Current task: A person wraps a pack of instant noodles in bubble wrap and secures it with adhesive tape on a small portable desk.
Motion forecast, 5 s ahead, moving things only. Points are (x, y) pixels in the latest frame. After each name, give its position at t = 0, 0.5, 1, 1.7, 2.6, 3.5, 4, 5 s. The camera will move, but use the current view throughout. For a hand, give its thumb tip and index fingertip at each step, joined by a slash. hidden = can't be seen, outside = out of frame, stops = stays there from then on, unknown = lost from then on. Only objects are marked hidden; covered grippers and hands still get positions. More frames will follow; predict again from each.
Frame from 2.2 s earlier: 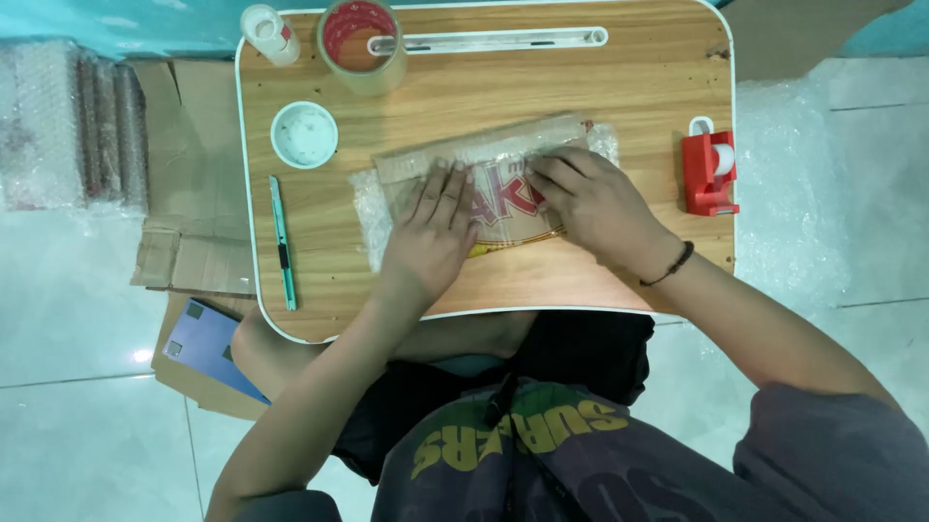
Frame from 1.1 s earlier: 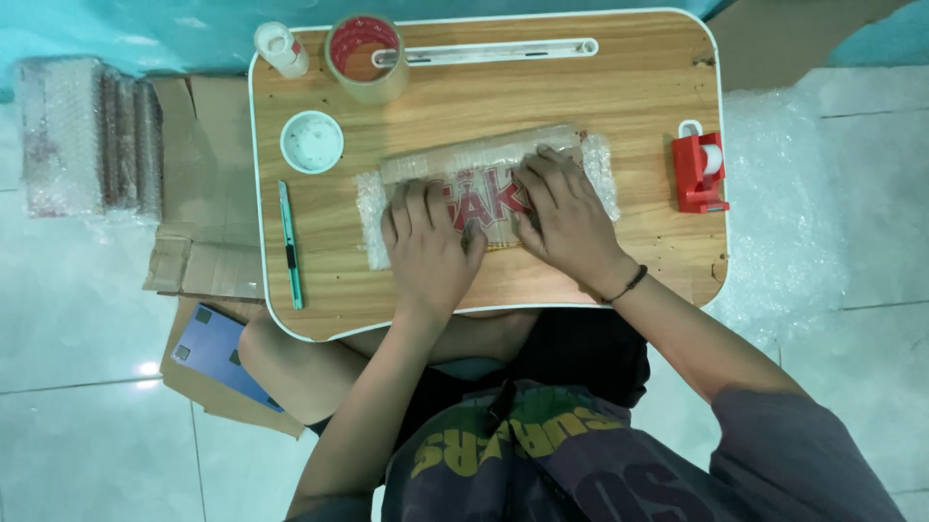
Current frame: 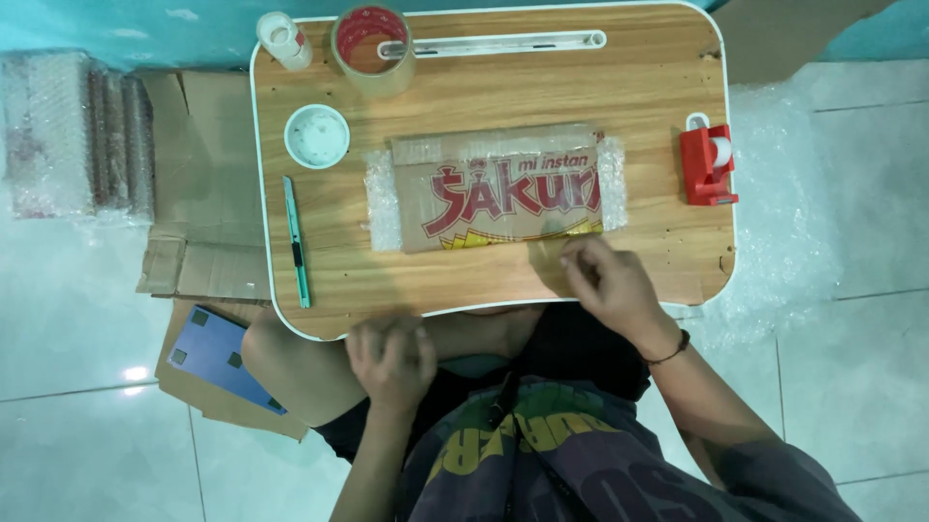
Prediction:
cardboard Sakura noodle package: (496, 188) (512, 180) (519, 189) (517, 189) (529, 195) (488, 212) stops
left hand: (422, 326)/(417, 327) (444, 176)/(429, 126) (459, 263)/(447, 233) (484, 246)/(458, 202) (474, 223)/(470, 174) (548, 259)/(526, 159) (553, 265)/(527, 179) (553, 262)/(527, 178)
right hand: (565, 265)/(560, 257) (562, 269)/(558, 269) (563, 218)/(581, 180) (542, 254)/(571, 184) (562, 111)/(565, 79) (577, 168)/(590, 169) (586, 181)/(586, 176) (589, 177)/(583, 169)

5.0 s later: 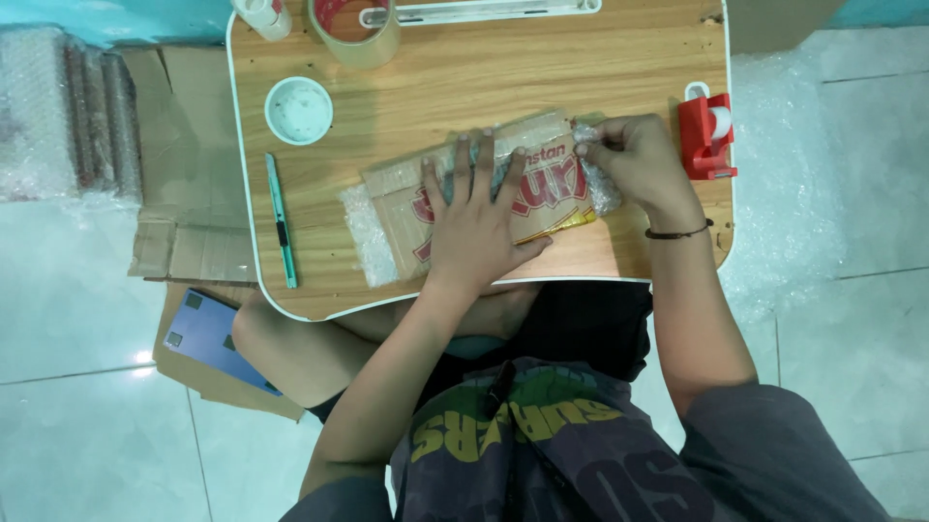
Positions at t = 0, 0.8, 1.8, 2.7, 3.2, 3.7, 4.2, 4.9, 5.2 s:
cardboard Sakura noodle package: (476, 196) (480, 186) (499, 153) (482, 164) (476, 221) (480, 260) (469, 169) (478, 179) (478, 179)
bubble wrap sheet: hidden hidden hidden hidden hidden hidden (770, 197) (770, 197) (791, 192)
left hand: (548, 242)/(520, 155) (484, 268)/(414, 200) (425, 179)/(411, 132) (422, 180)/(355, 128) (424, 283)/(380, 231) (409, 287)/(391, 276) (383, 175)/(333, 163) (446, 359)/(451, 343) (442, 333)/(439, 318)
right hand: (585, 152)/(578, 144) (496, 213)/(513, 145) (556, 203)/(554, 157) (564, 144)/(586, 103) (547, 255)/(567, 242) (570, 265)/(592, 229) (678, 254)/(676, 252) (698, 257)/(717, 243) (722, 262)/(723, 258)

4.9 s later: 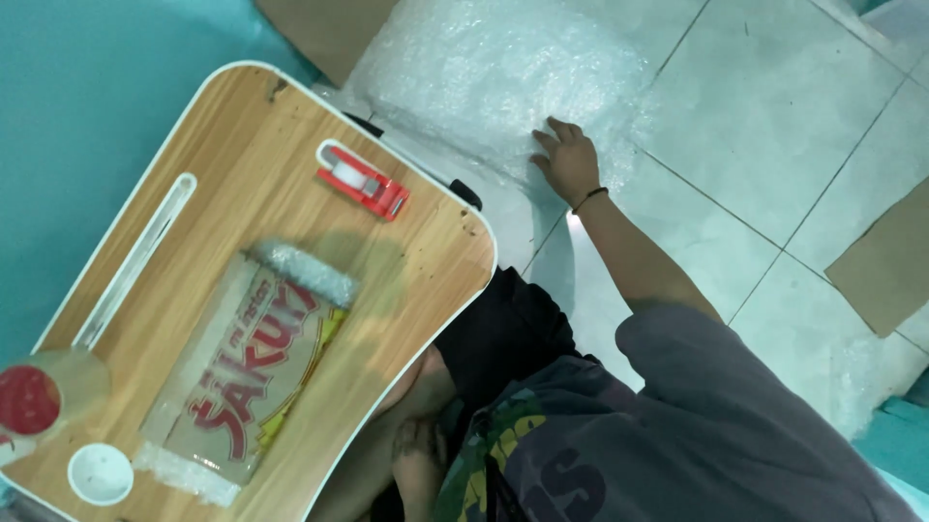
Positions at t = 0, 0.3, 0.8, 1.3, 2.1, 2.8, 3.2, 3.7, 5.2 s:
cardboard Sakura noodle package: (247, 370) (247, 370) (247, 370) (247, 370) (247, 370) (247, 370) (247, 370) (247, 370) (440, 71)
bubble wrap sheet: (501, 80) (514, 68) (531, 84) (531, 98) (223, 381) (195, 518) outside (257, 410) (276, 349)
left hand: (437, 434)/(430, 418) (423, 410)/(413, 400) (412, 400)/(402, 395) (419, 402)/(412, 397) (241, 449)/(182, 434) outside outside outside (160, 466)/(179, 477)
right hand: (536, 158)/(537, 133) (549, 151)/(549, 144) (591, 131)/(592, 128) (631, 91)/(633, 92) (349, 471)/(335, 452) (358, 385)/(345, 388) (257, 329)/(210, 304) (140, 317)/(80, 295) (485, 120)/(470, 73)

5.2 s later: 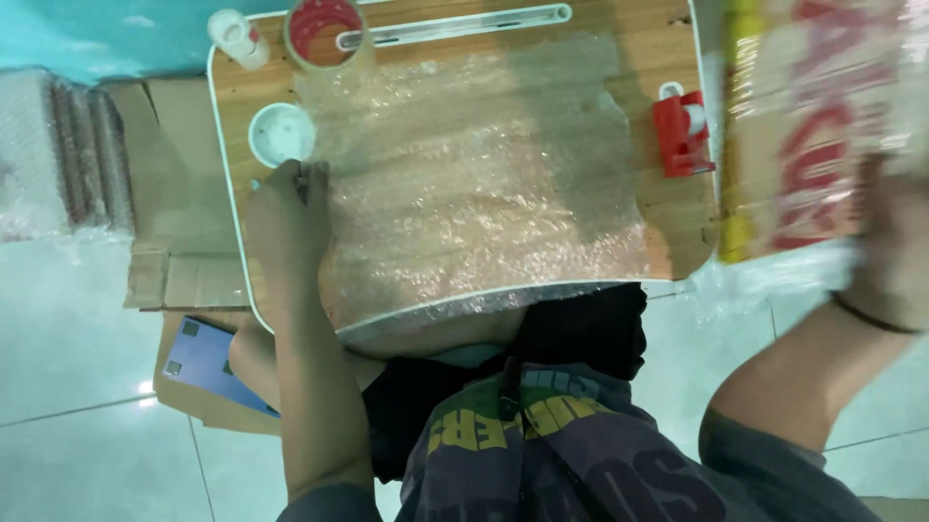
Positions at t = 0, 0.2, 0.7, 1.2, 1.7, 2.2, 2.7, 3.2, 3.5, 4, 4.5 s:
cardboard Sakura noodle package: (820, 123) (566, 154) (473, 156) (497, 168) (496, 163) (501, 166) (498, 166) (511, 165) (512, 161) (523, 163) (509, 176)
bubble wrap sheet: (479, 181) (446, 193) (445, 183) (450, 176) (437, 172) (437, 179) (432, 182) (436, 174) (435, 171) (448, 169) (411, 160)
packing tape roll with red core: (328, 39) (328, 39) (328, 39) (328, 39) (328, 39) (328, 39) (328, 39) (328, 39) (328, 39) (350, 12) outside
left hand: (316, 172)/(311, 195) (314, 164)/(286, 165) (489, 222)/(469, 202) (509, 222)/(473, 200) (507, 218)/(460, 180) (504, 227)/(452, 168) (505, 220)/(443, 173) (359, 251)/(297, 216) (338, 254)/(313, 214) (386, 20)/outside outside
right hand: (848, 181)/(873, 143) (648, 219)/(664, 184) (582, 196)/(583, 187) (602, 183)/(601, 145) (590, 147)/(589, 122) (527, 110)/(528, 57) (544, 129)/(524, 71) (507, 194)/(511, 111) (514, 189)/(517, 113) (496, 193)/(510, 110) (493, 201)/(516, 133)

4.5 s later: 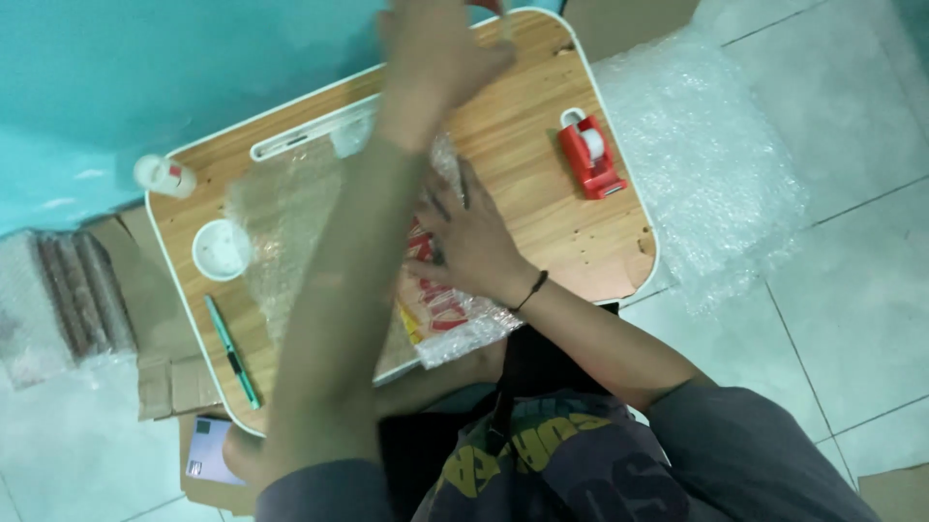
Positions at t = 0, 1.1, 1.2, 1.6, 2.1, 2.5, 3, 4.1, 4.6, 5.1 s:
cardboard Sakura noodle package: (421, 239) (421, 234) (411, 224) (429, 221) (410, 234) (413, 235) (410, 230) (411, 231) (406, 232) (413, 229)
bubble wrap sheet: (327, 246) (328, 269) (325, 263) (334, 268) (324, 282) (336, 269) (323, 270) (336, 266) stops
packing tape roll with red core: (482, 17) (523, 75) stops
left hand: (501, 53)/(475, 14) (302, 320)/(222, 311) (300, 329)/(239, 309) (276, 341)/(269, 305) (268, 347)/(266, 315) (263, 346)/(233, 321) (281, 355)/(258, 335) (299, 355)/(258, 335) (301, 349)/(251, 331) (280, 353)/(264, 309)
right hand: (410, 266)/(417, 199) (390, 272)/(374, 201) (378, 269)/(369, 193) (368, 267)/(379, 184) (403, 253)/(403, 185) (449, 286)/(441, 228) (436, 290)/(426, 232) (535, 307)/(536, 284) (444, 271)/(441, 251) (424, 275)/(409, 228)

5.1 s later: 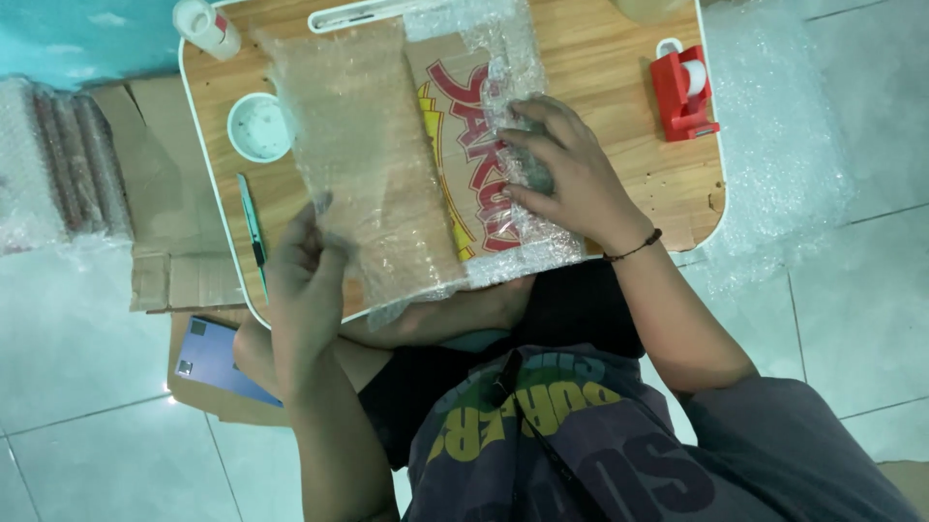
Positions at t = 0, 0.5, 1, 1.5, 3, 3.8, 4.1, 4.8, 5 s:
bubble wrap sheet: (414, 160) (480, 139) (485, 141) (485, 141) (414, 166) stops
red tape dispenser: (684, 94) (684, 94) (684, 94) (684, 94) (684, 94) (675, 135) (666, 145) (673, 149) (675, 149)
left hand: (339, 248)/(325, 200) (564, 196)/(546, 122) (570, 186)/(547, 98) (577, 184)/(555, 95) (472, 228)/(458, 185) (641, 150)/(674, 105) (644, 141)/(670, 123) (657, 129)/(670, 121) (653, 133)/(665, 119)
right hand: (503, 191)/(499, 134) (543, 163)/(543, 114) (572, 135)/(589, 98) (562, 119)/(573, 96) (637, 131)/(682, 100) (686, 176)/(712, 124) (709, 136)/(699, 144) (731, 154)/(723, 166) (733, 165)/(724, 179)

